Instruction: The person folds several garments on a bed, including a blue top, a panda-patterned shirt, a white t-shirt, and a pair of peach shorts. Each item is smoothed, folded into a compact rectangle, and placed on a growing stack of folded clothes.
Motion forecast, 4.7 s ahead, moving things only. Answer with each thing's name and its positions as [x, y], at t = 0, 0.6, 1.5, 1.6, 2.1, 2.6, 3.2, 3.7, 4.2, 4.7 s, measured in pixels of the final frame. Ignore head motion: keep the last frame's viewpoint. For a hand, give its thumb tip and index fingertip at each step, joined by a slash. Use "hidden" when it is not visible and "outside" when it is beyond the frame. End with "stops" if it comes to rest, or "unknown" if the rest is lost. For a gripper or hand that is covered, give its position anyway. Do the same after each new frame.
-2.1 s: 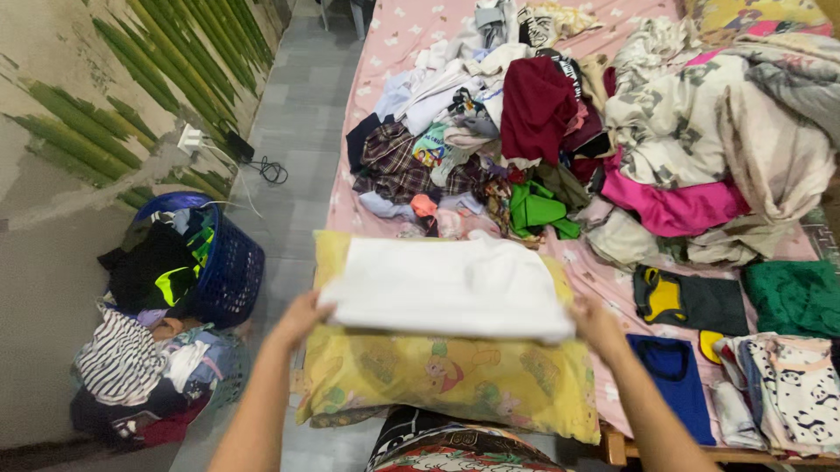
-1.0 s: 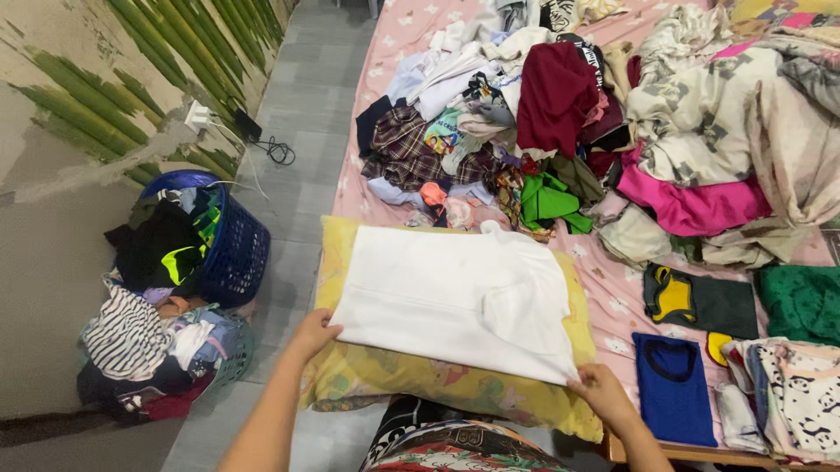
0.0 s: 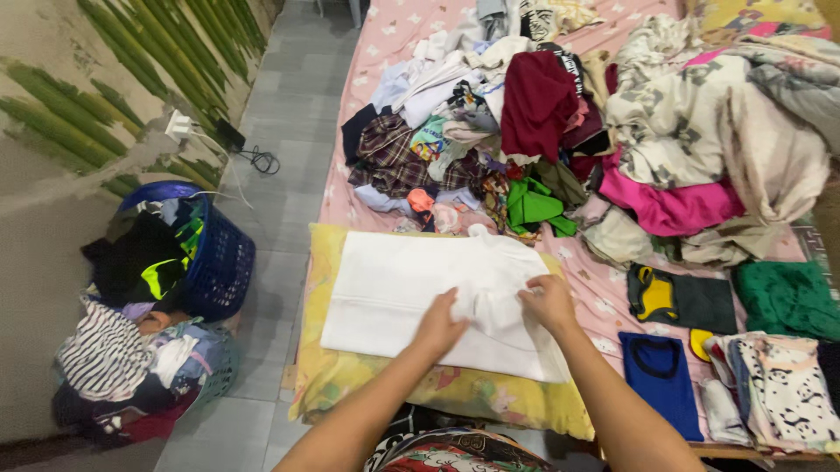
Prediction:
white t-shirt: [444, 299] [437, 296] [439, 292] [446, 293] [442, 285] [442, 300] [447, 309] [441, 313] stops
left hand: [467, 321]/[453, 288] [458, 335]/[473, 327] [406, 332]/[397, 296] [381, 319]/[370, 286] [367, 304]/[359, 297] [379, 253]/[380, 234] [350, 285]/[354, 276] [374, 311]/[378, 299] [475, 322]/[468, 308] [468, 343]/[454, 318]
right hand: [521, 294]/[531, 286] [536, 364]/[537, 362] [516, 363]/[525, 326] [526, 353]/[536, 323] [502, 335]/[509, 322] [515, 255]/[524, 247] [532, 307]/[524, 295] [529, 360]/[526, 343] [503, 291]/[509, 294] [513, 298]/[521, 289]

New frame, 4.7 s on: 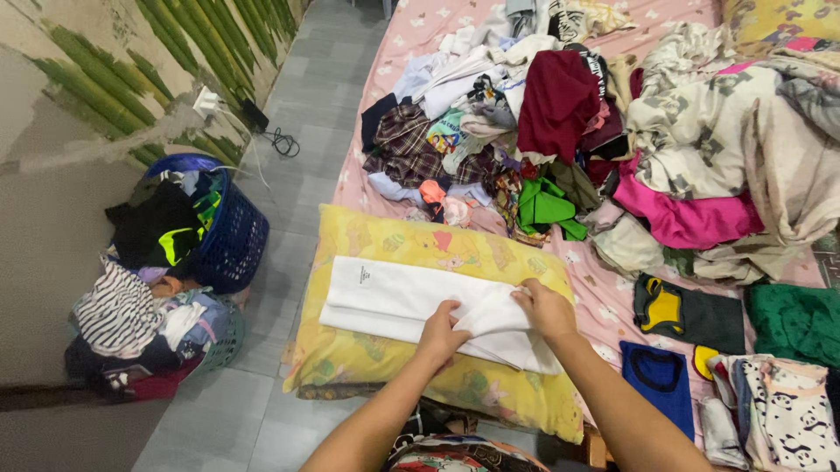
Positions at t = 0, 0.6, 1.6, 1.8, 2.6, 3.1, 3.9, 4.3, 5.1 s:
white t-shirt: [440, 307] [434, 309] [369, 297] [375, 300] [374, 299] [377, 307] [542, 347] [701, 415] outside
left hand: [465, 336]/[454, 310] [472, 362]/[471, 311] [393, 330]/[407, 327] [394, 330]/[407, 328] [395, 330]/[391, 320] [348, 301]/[329, 275] [507, 313]/[510, 300] [659, 372]/[661, 362] [825, 364]/outside
right hand: [514, 295]/[523, 287] [513, 324]/[543, 298] [392, 302]/[402, 276] [424, 301]/[445, 293] [391, 302]/[403, 274] [435, 312]/[454, 297] [579, 375]/[578, 355] [719, 456]/[723, 449] outside

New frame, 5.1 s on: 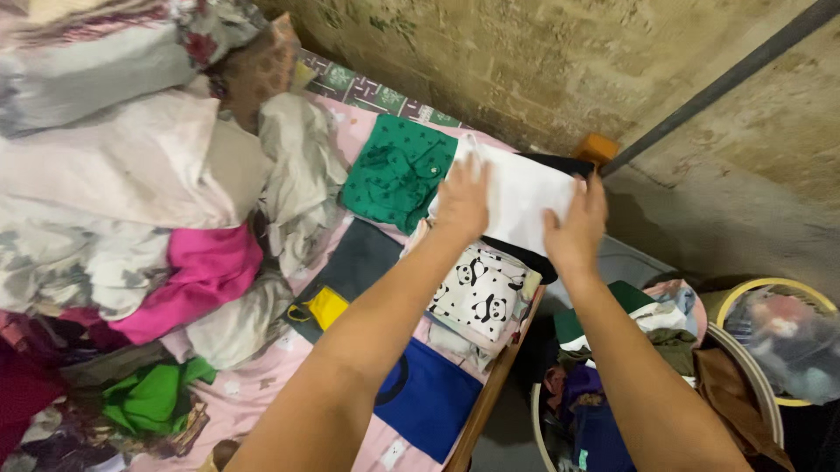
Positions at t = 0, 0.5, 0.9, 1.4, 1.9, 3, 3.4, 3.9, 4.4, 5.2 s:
left hand: [479, 203]/[486, 157] [493, 240]/[499, 191] [390, 342]/[378, 297] outside outside outside outside outside outside outside
right hand: [543, 214]/[575, 178] [504, 234]/[524, 193] [447, 271]/[465, 237] [191, 457]/[196, 417] [211, 467]/[216, 451] outside outside outside outside outside

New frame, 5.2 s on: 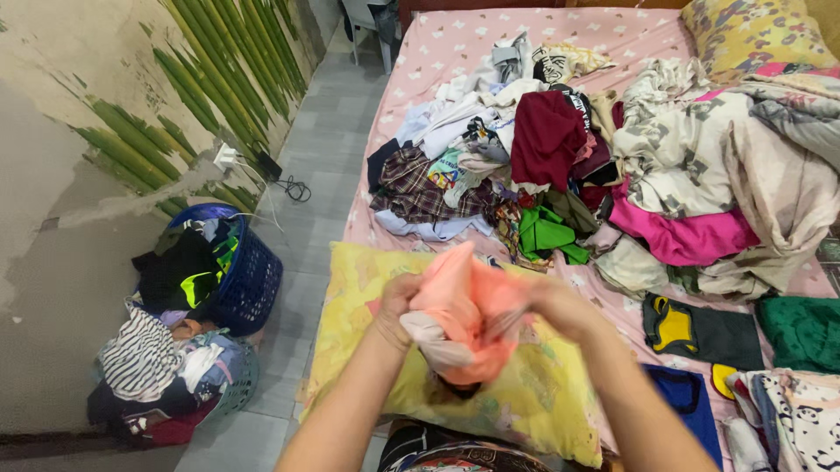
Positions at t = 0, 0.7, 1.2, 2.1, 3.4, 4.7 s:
peach garment with navy and white panels: [462, 319] [469, 329] [468, 330] [466, 284] [520, 307] [521, 291]
left hand: [419, 278]/[458, 272] [447, 314]/[444, 297] [466, 312]/[461, 315] [440, 226]/[453, 226] [471, 282]/[459, 281] [359, 296]/[370, 300]
right hand: [515, 294]/[500, 287] [507, 315]/[504, 313] [518, 364]/[520, 361] [495, 287]/[493, 286] [574, 275]/[577, 272] [666, 295]/[665, 288]

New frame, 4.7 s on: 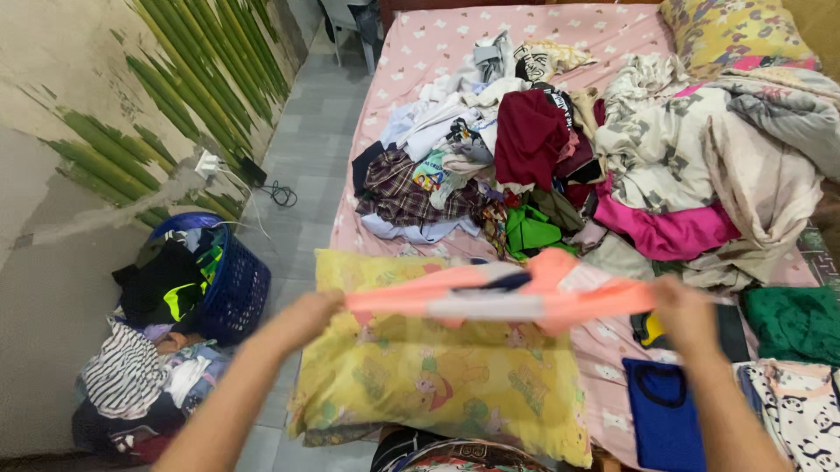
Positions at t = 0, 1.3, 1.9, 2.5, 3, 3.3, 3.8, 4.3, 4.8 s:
peach garment with navy and white panels: [505, 296] [522, 254] [468, 285] [488, 299] [480, 310] [489, 315] [489, 320] [467, 327] [480, 330]
left hand: [343, 306]/[355, 309] [481, 224]/[487, 233] [454, 209]/[466, 218] [478, 291]/[475, 281] [442, 282]/[457, 287] [453, 285]/[443, 275] [463, 288]/[462, 293] [428, 258]/[438, 263] [467, 311]/[468, 302]
right hand: [651, 293]/[650, 286] [601, 185]/[589, 189] [461, 287]/[453, 277] [489, 267]/[481, 268] [523, 277]/[501, 268] [515, 272]/[488, 267] [507, 283]/[489, 278] [470, 310]/[466, 307] [510, 265]/[500, 268]

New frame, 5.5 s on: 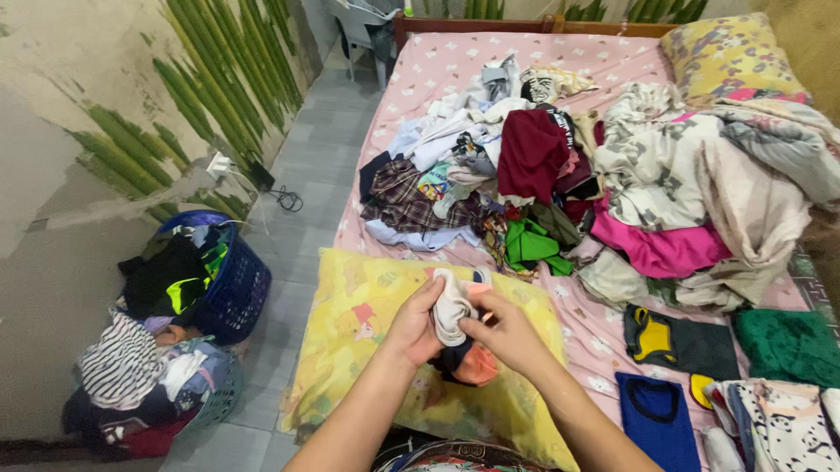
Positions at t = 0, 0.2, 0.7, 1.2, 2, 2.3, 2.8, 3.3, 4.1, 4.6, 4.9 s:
peach garment with navy and white panels: [462, 330] [467, 329] [479, 333] [468, 331] [477, 331] [466, 328] [451, 332] [429, 333] [455, 331] [477, 336] [429, 331]
left hand: [438, 277]/[453, 275] [437, 285]/[454, 283] [468, 296]/[481, 297] [428, 278]/[448, 275] [455, 293]/[462, 294] [420, 279]/[444, 279] [417, 295]/[435, 295] [393, 272]/[421, 270] [428, 352]/[422, 309] [447, 307]/[465, 302] [387, 288]/[380, 273]
right hand: [469, 327]/[468, 314] [494, 303]/[484, 299] [501, 282]/[486, 280] [500, 298]/[489, 296] [517, 279]/[510, 286] [498, 296]/[491, 305] [479, 290]/[468, 287] [455, 295]/[458, 274] [477, 345]/[481, 330] [517, 275]/[538, 266] [475, 332]/[490, 315]

